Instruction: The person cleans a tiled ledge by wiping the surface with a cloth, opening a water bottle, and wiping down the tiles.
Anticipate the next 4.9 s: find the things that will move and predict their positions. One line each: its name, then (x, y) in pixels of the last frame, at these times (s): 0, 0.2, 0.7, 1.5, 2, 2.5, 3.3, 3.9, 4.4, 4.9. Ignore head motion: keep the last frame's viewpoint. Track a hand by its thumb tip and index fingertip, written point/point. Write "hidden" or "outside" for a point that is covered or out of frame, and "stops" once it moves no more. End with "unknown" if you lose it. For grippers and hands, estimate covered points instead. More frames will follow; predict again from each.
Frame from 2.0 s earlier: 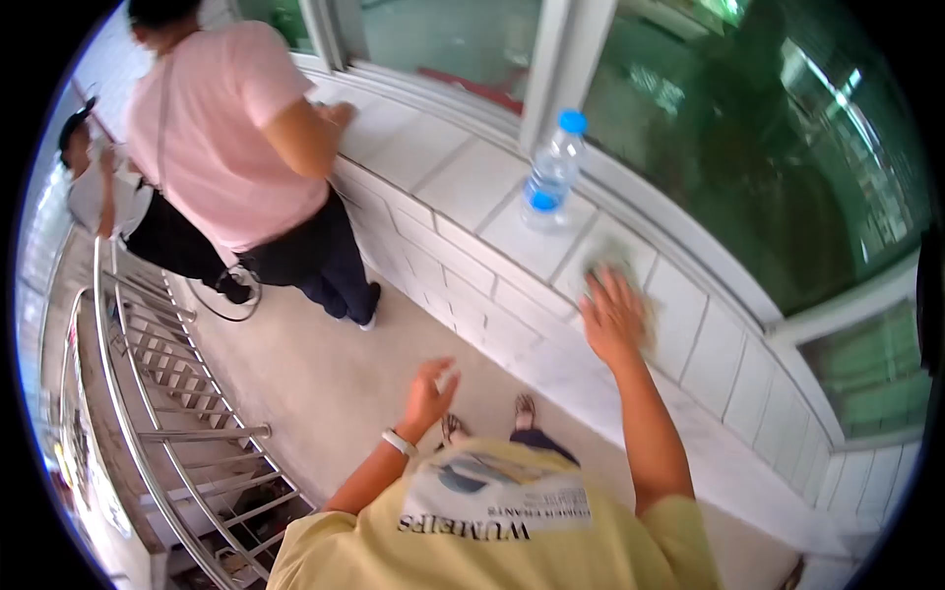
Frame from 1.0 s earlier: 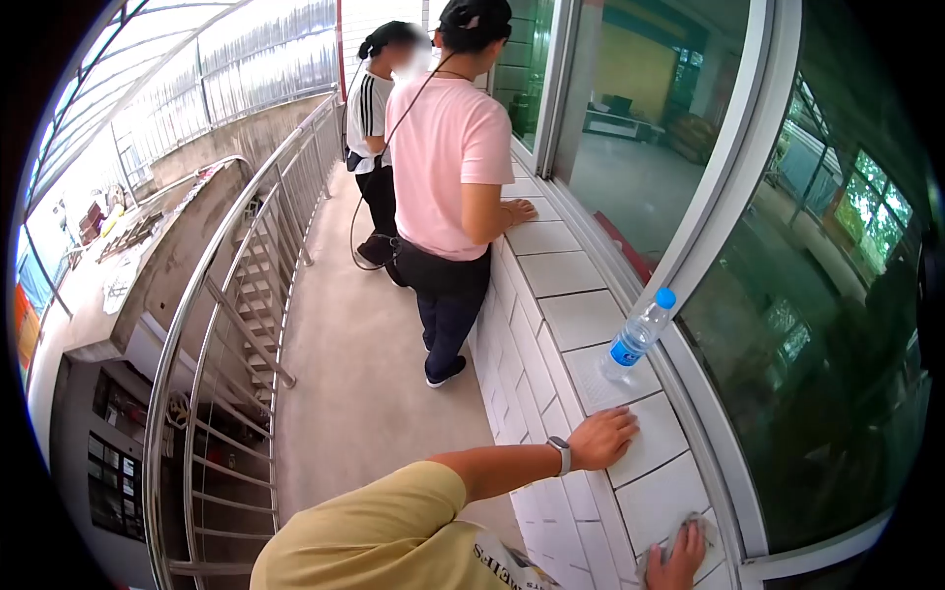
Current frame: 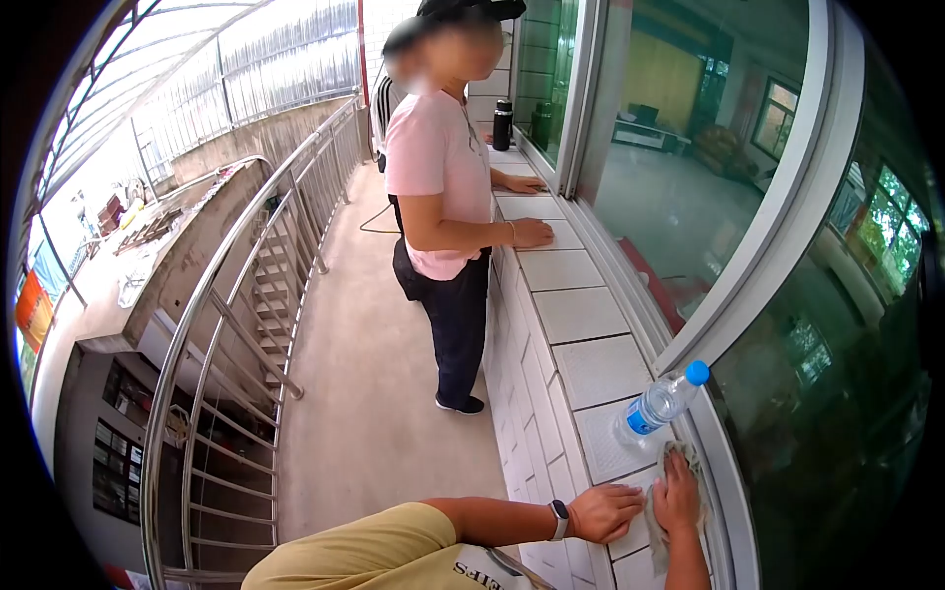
pale green cloth: (678, 479) (678, 477) (681, 512) hidden hidden outside outside hidden hidden hidden
left hand: (624, 518)/(642, 501) (623, 520)/(642, 502) (625, 513)/(643, 502) (631, 507)/(647, 503) (616, 508)/(637, 497) (619, 510)/(637, 500) (627, 499)/(650, 488) (652, 512)/(663, 492) unknown
right hand: (658, 480)/(668, 455) (658, 476)/(669, 451) (662, 507)/(678, 488) unknown

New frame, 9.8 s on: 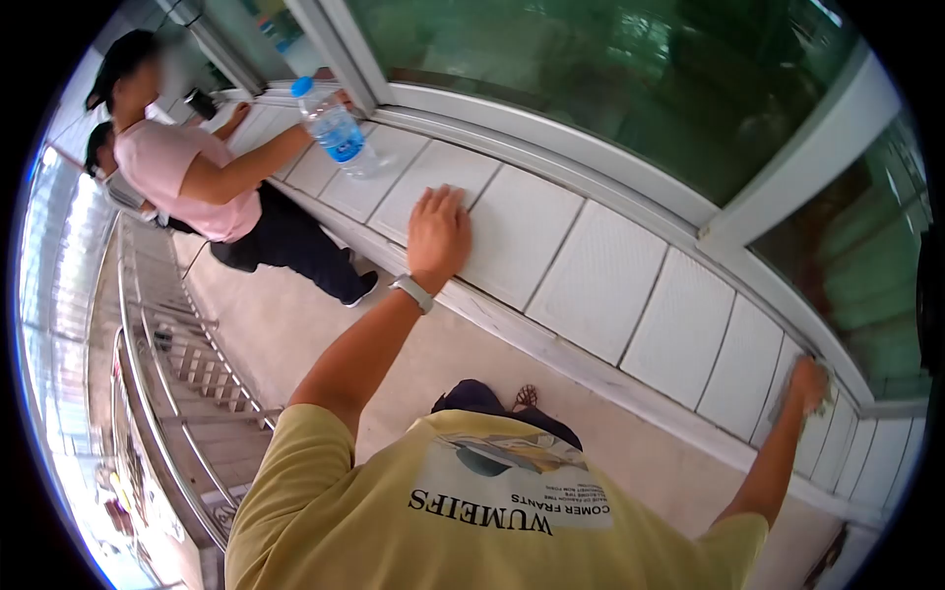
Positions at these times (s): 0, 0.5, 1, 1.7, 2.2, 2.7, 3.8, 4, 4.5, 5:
pale green cloth: (806, 389) (748, 345) (628, 268) (544, 161) (667, 216) (605, 186) (412, 148) (409, 150) (563, 201) (653, 243)
right hand: (806, 356)/(807, 373) (736, 320)/(751, 309) (597, 261)/(614, 241) (544, 164)/(526, 150) (667, 229)/(660, 203) (589, 208)/(589, 173) (391, 135)/(381, 103) (394, 138)/(390, 109) (565, 196)/(560, 156) (659, 249)/(659, 208)

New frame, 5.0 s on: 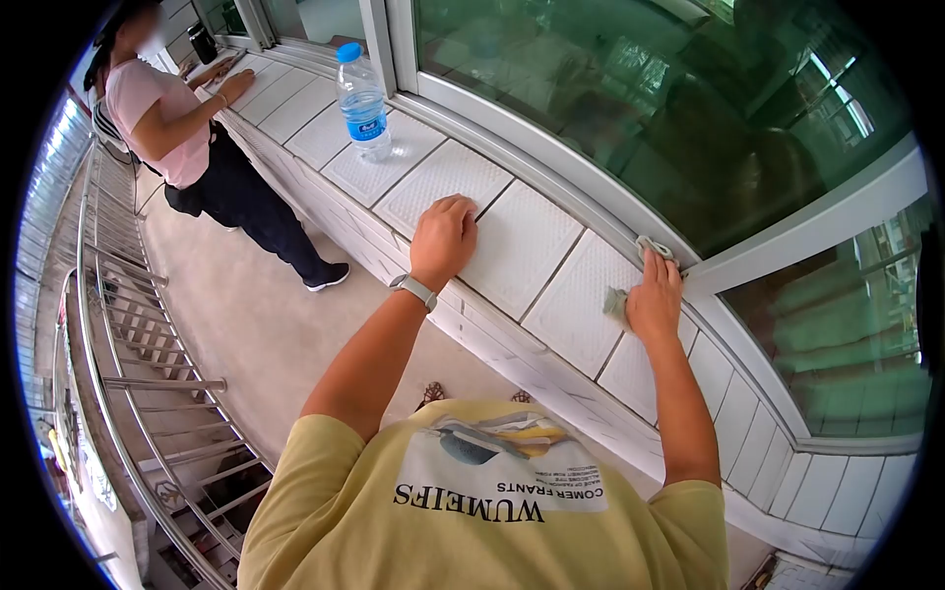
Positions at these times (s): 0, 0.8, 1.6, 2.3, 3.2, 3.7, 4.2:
pale green cloth: (638, 277) (644, 276) (634, 292) (474, 159) (436, 143) (629, 293) (649, 316)
left hand: (469, 215)/(473, 206) (466, 216)/(470, 208) (472, 214)/(476, 204) (468, 216)/(469, 204) (466, 221)/(465, 209) (464, 220)/(465, 217) (321, 244)/(291, 226)
right hand: (642, 283)/(649, 248) (642, 289)/(651, 258) (632, 288)/(643, 258) (473, 169)/(467, 141) (445, 146)/(428, 126) (629, 300)/(626, 268) (650, 325)/(652, 293)

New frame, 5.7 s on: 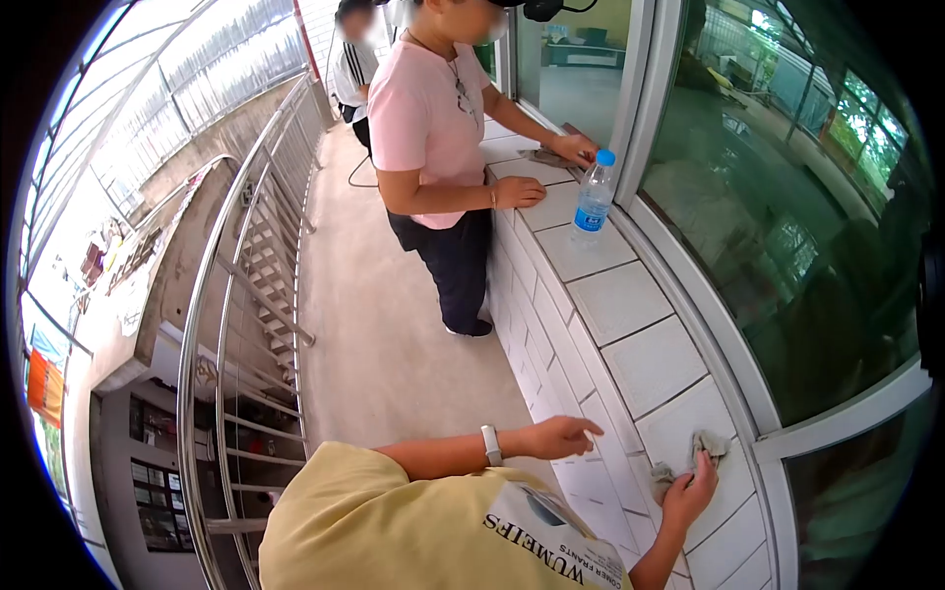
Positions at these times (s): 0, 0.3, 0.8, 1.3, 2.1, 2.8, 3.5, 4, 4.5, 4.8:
pale green cloth: (691, 460) (638, 479) (627, 509) (668, 576) (683, 559) (727, 523) (718, 533) (726, 473) (726, 504) (711, 451)
left hand: (589, 442)/(602, 429) (602, 453)/(611, 450) (644, 529)/(637, 524) outside (706, 566)/(711, 555) (665, 454)/(674, 431) (675, 407)/(681, 385) stops
right hand: (690, 473)/(703, 451) (665, 478)/(678, 457) (659, 519)/(659, 503) outside/(714, 587) outside/(728, 584) (717, 536)/(737, 520) (700, 542)/(720, 525) (698, 471)/(724, 448) (698, 528)/(717, 506) (695, 466)/(711, 438)

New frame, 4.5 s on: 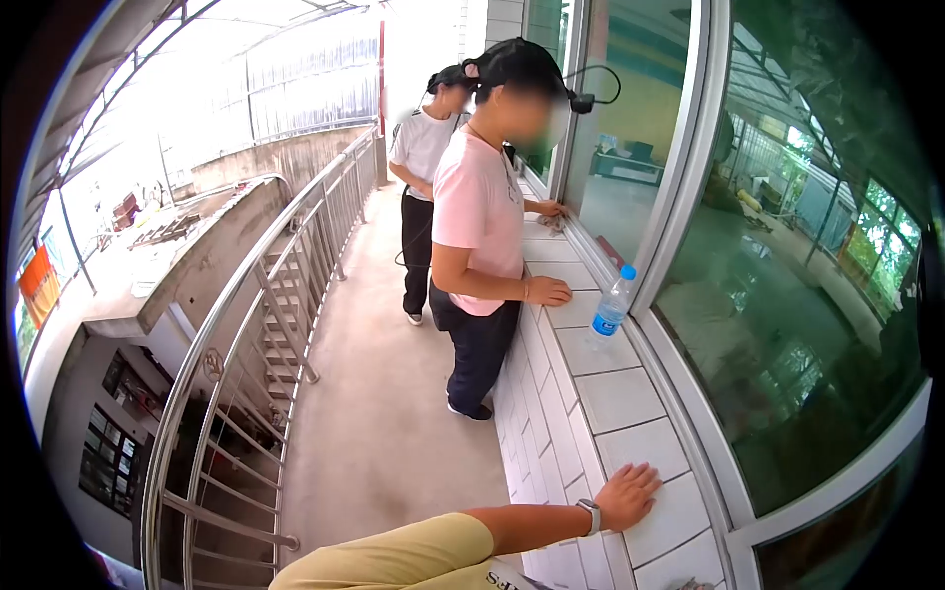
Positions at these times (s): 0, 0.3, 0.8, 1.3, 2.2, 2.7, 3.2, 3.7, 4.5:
pale green cloth: (694, 586) (684, 536) (662, 568) (692, 532) (683, 520) (678, 483) (673, 499) outside outside
left hand: (651, 497)/(658, 475) (652, 497)/(659, 476) (648, 494)/(655, 474) (649, 492)/(656, 475) (646, 500)/(646, 492) (648, 500)/(648, 491) (650, 494)/(654, 474) stops
right hand: outside/(685, 587) (667, 550)/(686, 525) (640, 589)/(656, 565) (674, 545)/(691, 523) (684, 531)/(688, 513) (674, 498)/(674, 482) (655, 521)/(663, 501) outside outside

